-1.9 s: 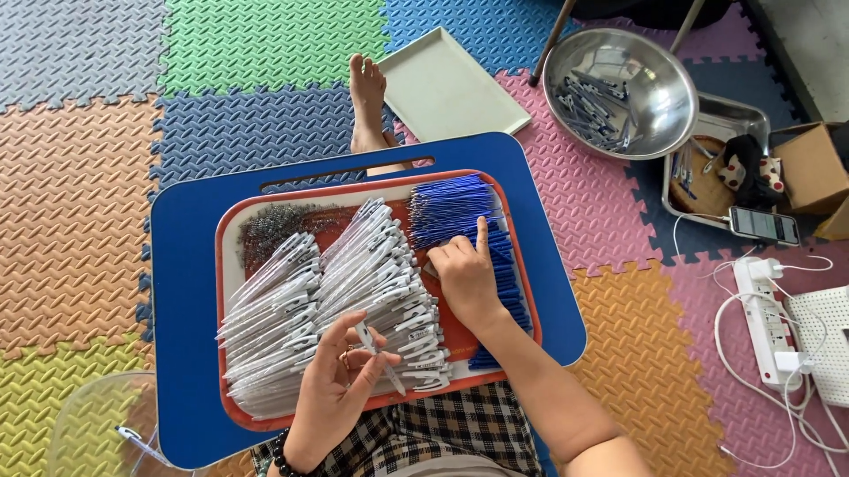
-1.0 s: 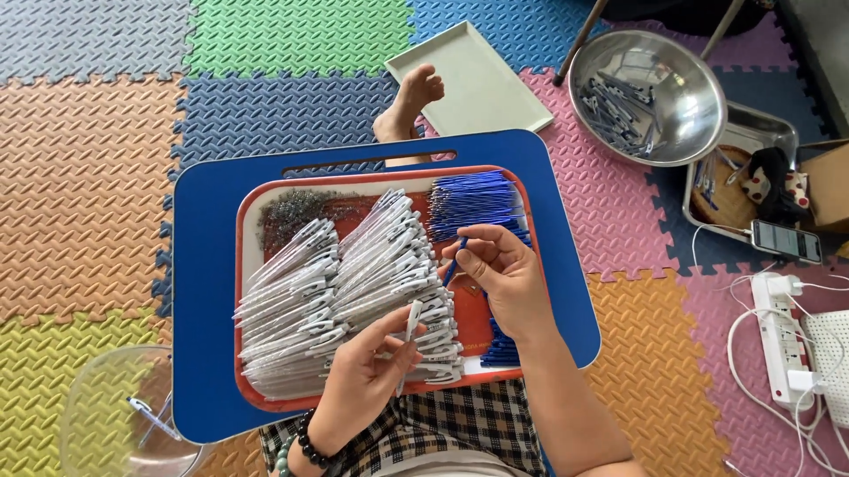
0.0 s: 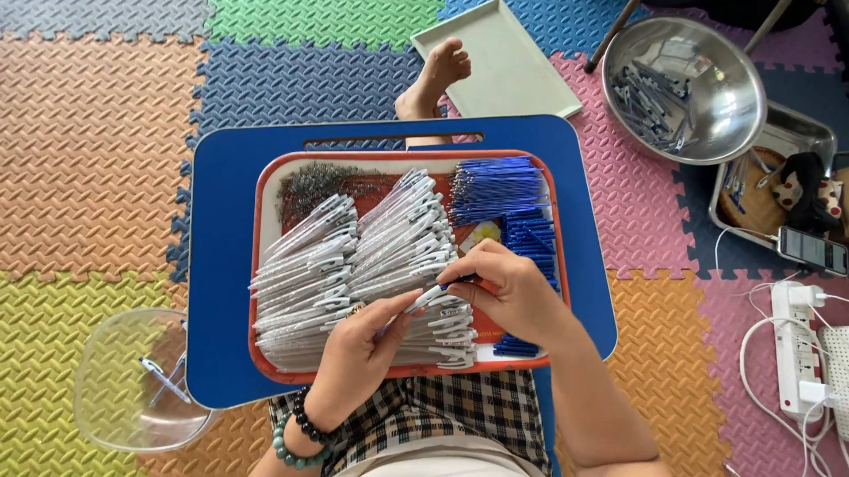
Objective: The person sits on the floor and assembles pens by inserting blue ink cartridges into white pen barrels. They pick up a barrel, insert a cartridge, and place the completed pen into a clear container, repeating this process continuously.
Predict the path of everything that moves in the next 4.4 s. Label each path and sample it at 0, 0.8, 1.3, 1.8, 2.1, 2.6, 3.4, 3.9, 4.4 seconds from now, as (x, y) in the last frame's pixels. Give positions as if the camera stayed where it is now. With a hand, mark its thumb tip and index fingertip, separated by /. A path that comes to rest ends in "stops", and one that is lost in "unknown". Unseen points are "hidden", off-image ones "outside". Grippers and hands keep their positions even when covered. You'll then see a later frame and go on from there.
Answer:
white pen barrel: (415, 306) (417, 298) (415, 295) (418, 297) (392, 288) (142, 330) (179, 374) stops
short blue pen plunger: (459, 280) (447, 271) (440, 273) (439, 279) hidden hidden hidden hidden hidden
white pen barrel: hidden hidden hidden hidden hidden hidden hidden (321, 240) (407, 307)
left hand: (409, 325)/(423, 291) (409, 321)/(417, 293) (408, 318)/(415, 288) (410, 322)/(419, 297) (381, 322)/(389, 291) (137, 348)/(134, 335) (318, 251)/(318, 234) (323, 263)/(323, 247) (414, 324)/(415, 285)
right hand: (452, 295)/(443, 279) (460, 266)/(459, 256) (443, 278)/(436, 266) (446, 282)/(434, 272) (453, 269)/(446, 251) (402, 185)/(398, 182) (394, 183)/(386, 175) (481, 229)/(478, 217) (449, 296)/(447, 280)

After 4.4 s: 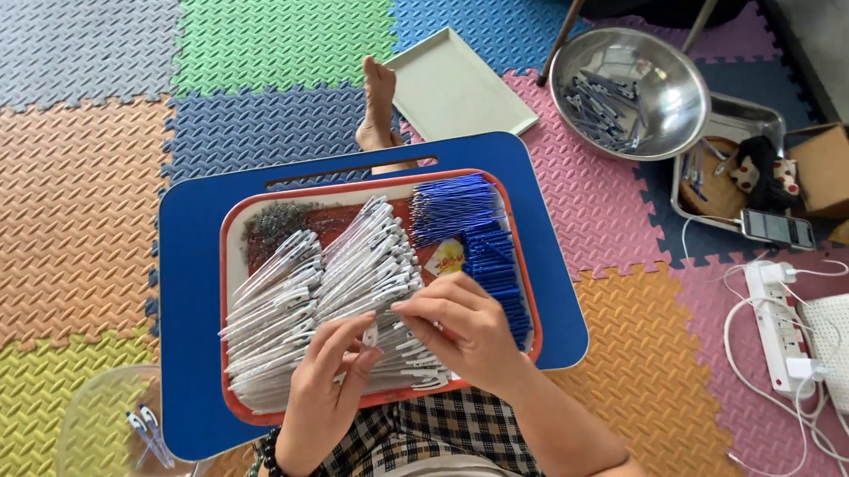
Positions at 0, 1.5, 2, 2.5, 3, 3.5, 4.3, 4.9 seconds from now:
white pen barrel: (367, 341) (381, 352) (371, 362) (383, 369) (382, 368) (382, 364) (338, 322) (358, 352)
thin blue ink cartridge: hidden hidden hidden (399, 310) hidden hidden hidden (404, 281)
left hand: (377, 356)/(373, 318) (386, 366)/(383, 317) (373, 354)/(367, 307) (384, 359)/(391, 313) (387, 367)/(389, 314) (374, 352)/(373, 305) (325, 300)/(311, 258) (362, 321)/(377, 283)
right hand: (403, 325)/(397, 310) (440, 262)/(431, 252) (461, 218)/(458, 218) (417, 295)/(405, 297) (459, 261)/(460, 253) (451, 287)/(459, 276) (448, 284)/(449, 281) (416, 248)/(403, 265)

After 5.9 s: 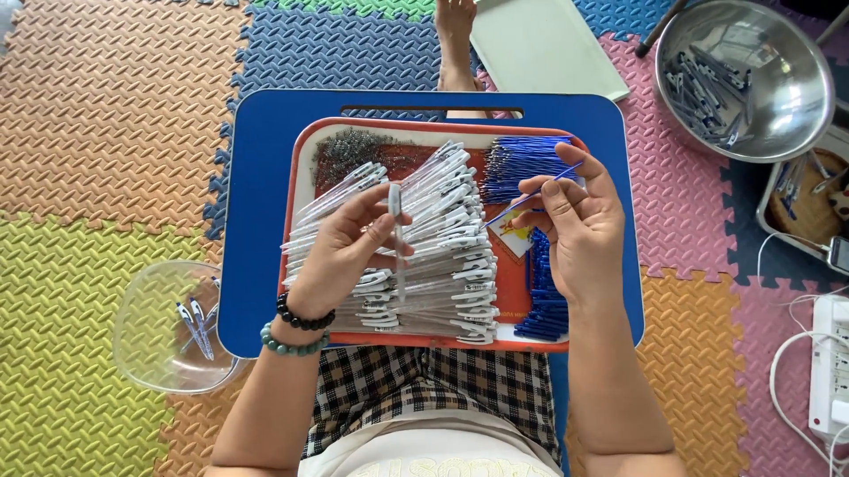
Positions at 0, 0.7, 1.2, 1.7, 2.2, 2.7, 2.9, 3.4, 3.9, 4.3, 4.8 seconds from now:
white pen barrel: (398, 241) (438, 279) (454, 297) (438, 297) (438, 309) (444, 306) (449, 303) (454, 310) (457, 297) stops
thin blue ink cartridge: (535, 193) (514, 210) (458, 288) (434, 289) (435, 300) (443, 300) (449, 296) hidden hidden hidden hidden
short blue pen plunger: hidden hidden hidden hidden hidden (522, 239) (500, 250) (497, 238) (497, 220) (484, 229) (476, 246)
left hand: (385, 215)/(391, 182) (441, 279)/(455, 240) (455, 302)/(472, 261) (432, 295)/(435, 241) (435, 307)/(442, 257) (444, 307)/(455, 266) (452, 298)/(464, 258) (451, 294)/(460, 250) (452, 285)/(454, 232) (455, 287)/(465, 254) (452, 285)/(466, 260)
right hand: (554, 184)/(563, 148) (534, 204)/(547, 156) (506, 244)/(504, 227) (519, 269)/(535, 258) (508, 284)/(535, 271) (530, 237)/(521, 237) (507, 253)/(496, 243) (496, 246)/(504, 209) (502, 222)/(512, 189) (487, 236)/(492, 203) (481, 247)/(480, 236)

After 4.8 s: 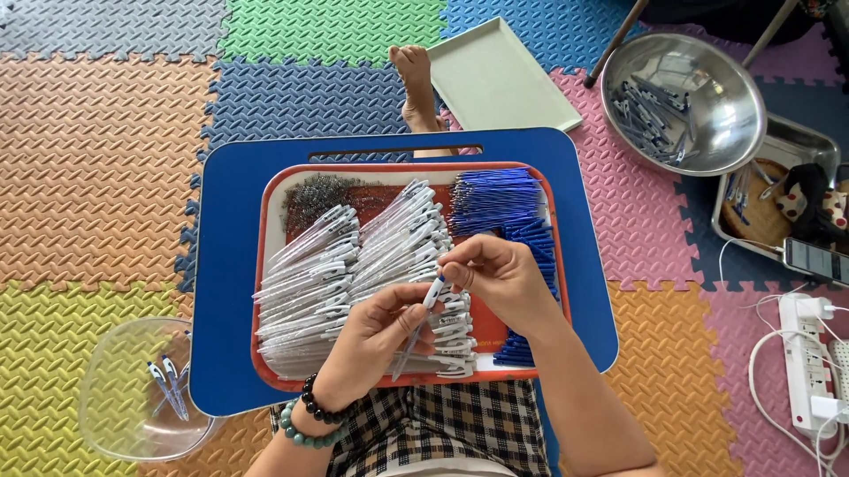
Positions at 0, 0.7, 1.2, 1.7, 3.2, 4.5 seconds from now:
white pen barrel: (418, 326) (214, 348) (139, 357) (143, 396) hidden hidden
white pen barrel: hidden hidden hidden hidden (388, 281) (405, 321)
left hand: (422, 314)/(435, 288) (315, 309)/(317, 281) (132, 381)/(133, 372) (296, 286)/(301, 275) (389, 299)/(389, 271) (407, 319)/(393, 256)
right hand: (447, 274)/(446, 264) (488, 230)/(489, 202) (391, 190)/(389, 187) (383, 197)/(383, 190) (404, 249)/(407, 235) (518, 195)/(515, 191)

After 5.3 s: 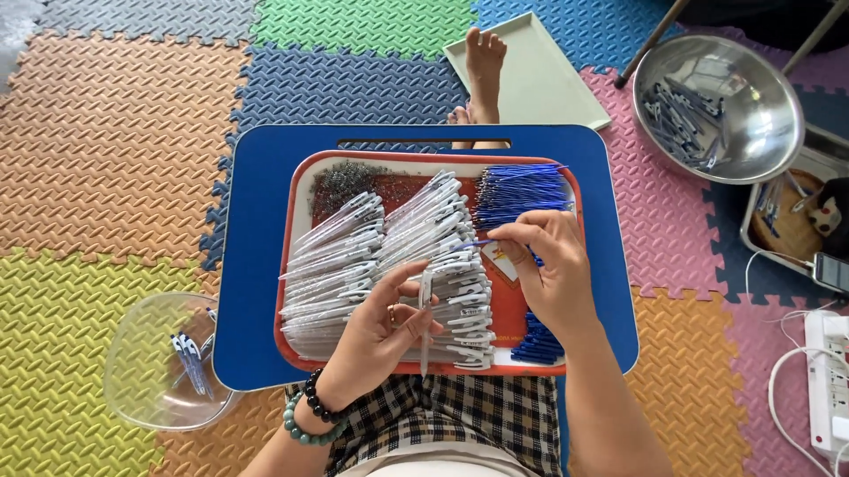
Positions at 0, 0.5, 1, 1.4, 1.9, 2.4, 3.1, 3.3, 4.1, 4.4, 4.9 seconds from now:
white pen barrel: (424, 319) (424, 325) (452, 332) (452, 328) (407, 309) (414, 309) (435, 307) (435, 303) (426, 290) (355, 249) (354, 253)
thin blue ink cartridge: (488, 241) (469, 271) (473, 286) (476, 298) (411, 298) (417, 298) (439, 299) (439, 294) (470, 228) (513, 203) (507, 207)
short blue pen plunger: hidden hidden hidden hidden hidden (516, 237) (493, 248) (476, 262) (493, 182) (554, 157) (544, 162)
left hand: (430, 321)/(427, 263) (433, 329)/(439, 281) (450, 350)/(466, 315) (449, 346)/(465, 312) (410, 333)/(411, 282) (418, 330)/(419, 272) (430, 337)/(440, 290) (432, 333)/(443, 288) (415, 301)/(430, 272) (348, 256)/(358, 234) (354, 258)/(362, 233)
right hand: (499, 245)/(495, 235) (496, 267)/(488, 257) (486, 316)/(476, 309) (472, 313)/(480, 291) (557, 245)/(562, 229) (515, 248)/(511, 234) (490, 260)/(495, 249) (478, 268)/(478, 260) (489, 179)/(496, 183) (559, 155)/(563, 158) (549, 160)/(552, 161)

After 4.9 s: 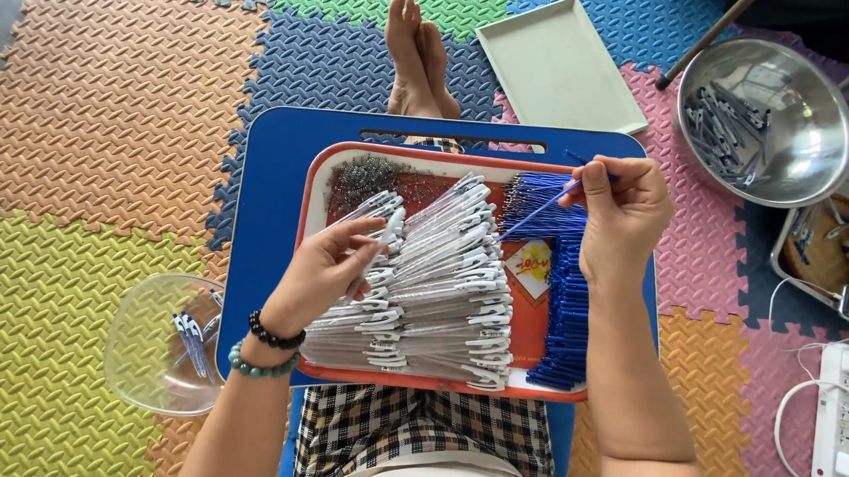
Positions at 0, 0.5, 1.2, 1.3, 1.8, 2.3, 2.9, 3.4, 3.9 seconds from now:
white pen barrel: (371, 241) (435, 299) (446, 297) (443, 293) (440, 299) (447, 304) (444, 304) (274, 309) (177, 312)
thin blue ink cartridge: (541, 209) (526, 221) hidden hidden hidden hidden hidden hidden hidden
short blue pen plunger: (589, 164) (586, 168) (488, 248) (508, 238) (498, 254) (497, 247) (483, 257) hidden hidden
left hand: (372, 248)/(381, 221) (424, 303)/(440, 276) (433, 306)/(451, 279) (427, 302)/(444, 277) (428, 304)/(446, 278) (434, 313)/(452, 283) (433, 311)/(449, 284) (385, 312)/(393, 264) (171, 330)/(171, 316)
right hand: (595, 163)/(599, 164) (596, 167)/(604, 168) (484, 248)/(483, 240) (509, 243)/(511, 236) (500, 249)/(502, 243) (508, 243)/(512, 225) (491, 253)/(488, 254) (497, 244)/(491, 221) (419, 175)/(421, 176)

